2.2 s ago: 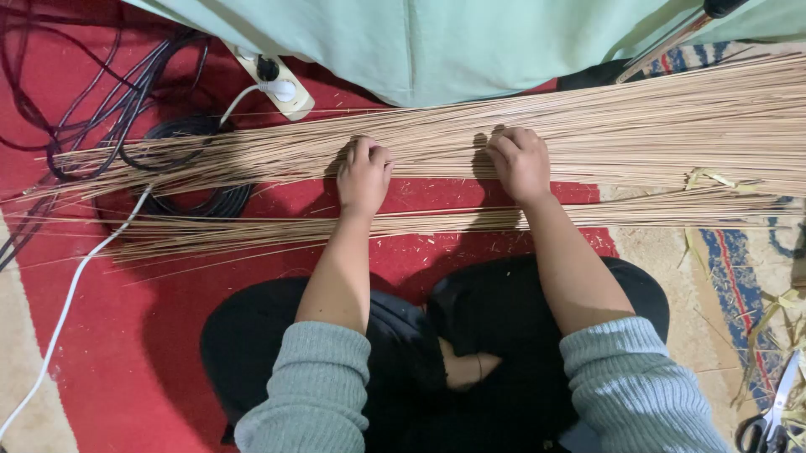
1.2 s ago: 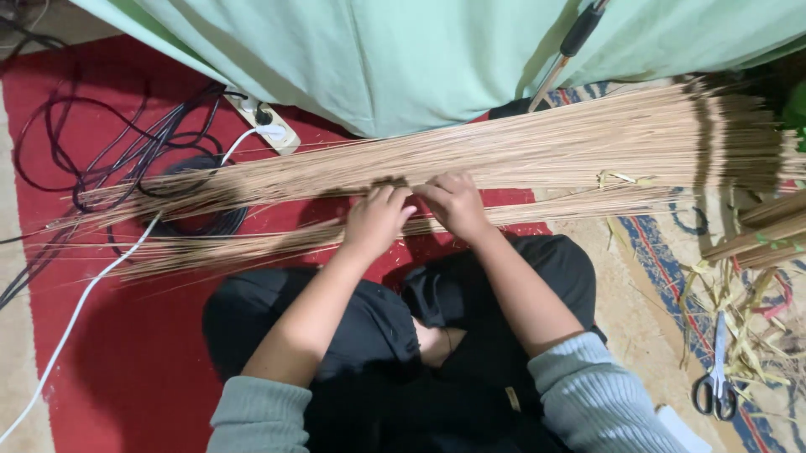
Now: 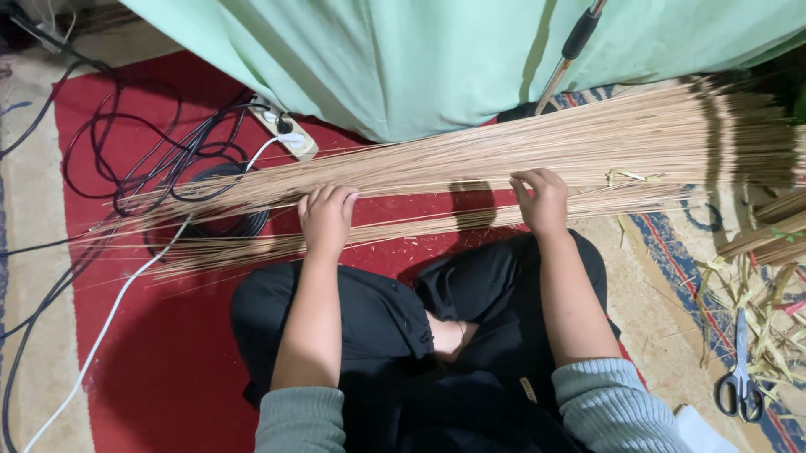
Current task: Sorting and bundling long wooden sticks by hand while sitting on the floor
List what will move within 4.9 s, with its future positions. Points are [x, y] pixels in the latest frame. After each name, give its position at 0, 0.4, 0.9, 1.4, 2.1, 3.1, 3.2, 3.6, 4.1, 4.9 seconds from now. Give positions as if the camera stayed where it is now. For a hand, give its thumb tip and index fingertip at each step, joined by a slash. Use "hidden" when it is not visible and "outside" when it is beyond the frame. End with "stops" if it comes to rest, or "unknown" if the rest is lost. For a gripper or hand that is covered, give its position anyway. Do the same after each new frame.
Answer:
long thin wooden stick: [428, 187] [426, 188] [426, 186] [427, 187] [428, 188] [428, 202] [427, 197] [427, 189] [426, 201] [425, 203]
left hand: [356, 197]/[353, 194] [364, 198]/[363, 193] [364, 202]/[362, 197] [365, 199]/[361, 196] [366, 205]/[364, 198] [392, 210]/[392, 207] [382, 206]/[379, 204] [368, 203]/[367, 200] [386, 209]/[385, 204] [385, 213]/[384, 201]
right hand: [512, 180]/[512, 177] [515, 180]/[512, 176] [515, 179]/[512, 177] [518, 177]/[514, 174] [519, 175]/[518, 172] [467, 201]/[464, 198] [475, 196]/[473, 193] [507, 182]/[507, 178] [468, 200]/[463, 200] [469, 201]/[460, 200]

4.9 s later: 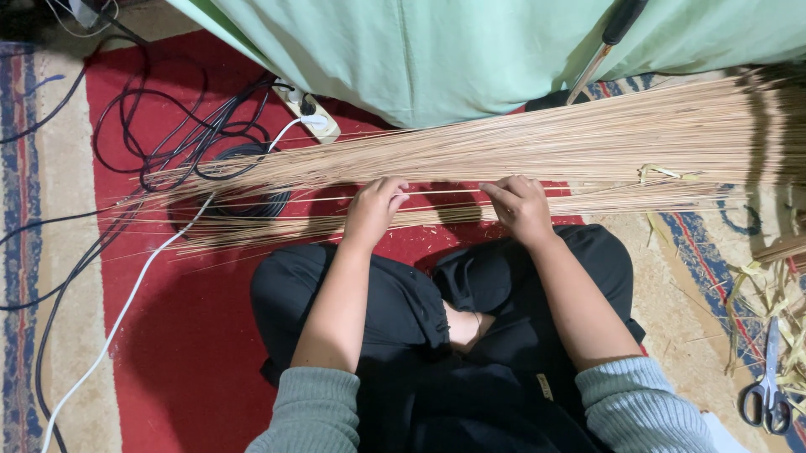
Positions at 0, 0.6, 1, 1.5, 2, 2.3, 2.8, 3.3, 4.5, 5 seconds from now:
left hand: [406, 199]/[405, 187] [405, 198]/[403, 192] [405, 193]/[402, 186] [407, 190]/[405, 190] [408, 197]/[408, 188] [417, 194]/[416, 190] [420, 196]/[419, 194] [395, 187]/[395, 185] [408, 193]/[407, 185] [412, 192]/[411, 190]
right hand: [492, 191]/[483, 190] [492, 191]/[483, 190] [492, 190]/[483, 190] [497, 186]/[488, 185] [494, 187]/[489, 189] [493, 189]/[484, 187] [486, 192]/[484, 188] [510, 181]/[509, 176] [495, 190]/[485, 189] [498, 189]/[488, 187]

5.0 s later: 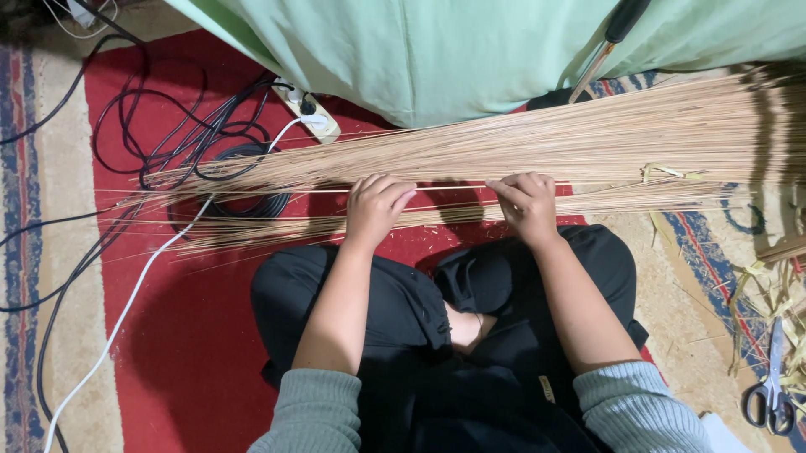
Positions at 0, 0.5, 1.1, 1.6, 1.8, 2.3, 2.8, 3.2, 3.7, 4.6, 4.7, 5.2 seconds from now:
long thin wooden stick: [451, 187] [452, 188] [451, 190] [451, 189] [451, 190] [453, 189] [456, 186] [452, 198] [454, 187] [470, 174] [467, 178] [452, 205]
left hand: [414, 193]/[413, 191] [414, 195]/[415, 188] [413, 198]/[410, 193] [415, 199]/[410, 185] [413, 199]/[410, 191] [417, 197]/[417, 192] [426, 195]/[428, 190] [433, 201]/[434, 199] [418, 192]/[419, 189] [343, 163]/[337, 162] [419, 194]/[414, 172] [416, 211]/[415, 211]
right hand: [500, 189]/[490, 188] [500, 189]/[491, 187] [497, 190]/[489, 189] [498, 190]/[491, 189] [498, 190]/[490, 190] [498, 189]/[491, 187] [497, 185]/[491, 183] [480, 203]/[472, 199] [496, 190]/[487, 186] [550, 178]/[546, 180] [518, 184]/[513, 181] [487, 203]/[483, 199]

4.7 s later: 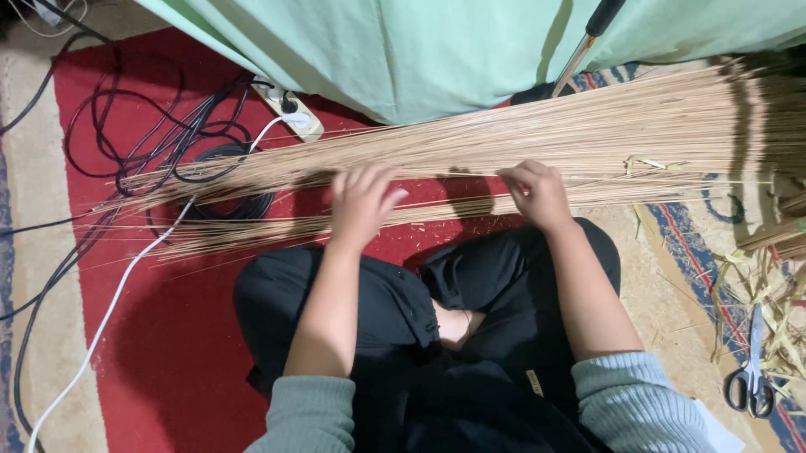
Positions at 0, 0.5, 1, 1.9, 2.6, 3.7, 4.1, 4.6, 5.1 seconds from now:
long thin wooden stick: [453, 175] [439, 202] hidden hidden hidden hidden hidden hidden hidden
long thin wooden stick: hidden hidden hidden hidden [440, 164] [435, 166] [422, 186] [419, 176] [429, 188]
left hand: [405, 192]/[399, 170] [403, 209]/[402, 209] [390, 213]/[395, 219] [410, 194]/[409, 190] [415, 177]/[409, 174] [344, 186]/[338, 185] [395, 194]/[389, 193] [340, 187]/[332, 182] [398, 196]/[398, 193]
right hand: [504, 180]/[499, 177] [474, 199]/[470, 195] [491, 208]/[486, 208] [475, 180]/[472, 177] [469, 173]/[471, 169] [495, 163]/[491, 158] [452, 188]/[446, 185] [509, 172]/[510, 170] [479, 188]/[476, 186]

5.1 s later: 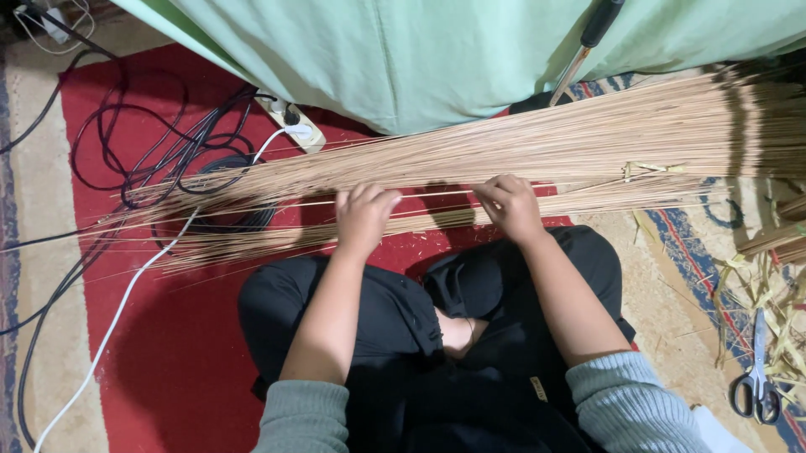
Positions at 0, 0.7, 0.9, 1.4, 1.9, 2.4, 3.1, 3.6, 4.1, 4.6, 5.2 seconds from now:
long thin wooden stick: [428, 194] [429, 197] [429, 184] [432, 184] [435, 181] [437, 181] [442, 178] [438, 191] [436, 210] hidden hidden
left hand: [398, 202]/[398, 199] [412, 200]/[405, 202] [398, 193]/[395, 194] [395, 193]/[392, 192] [397, 192]/[393, 193] [390, 193]/[384, 194] [262, 195]/[257, 200] [71, 277]/[78, 270] [407, 223]/[402, 209] [400, 249]/[402, 218] [397, 220]/[400, 221]
right hand: [478, 193]/[475, 192] [468, 197]/[457, 194] [504, 180]/[498, 174] [503, 183]/[499, 175] [508, 178]/[505, 175] [510, 176]/[507, 173] [522, 175]/[516, 175] [503, 188]/[496, 190] [451, 222]/[441, 215] [462, 227]/[453, 210] [463, 216]/[460, 214]

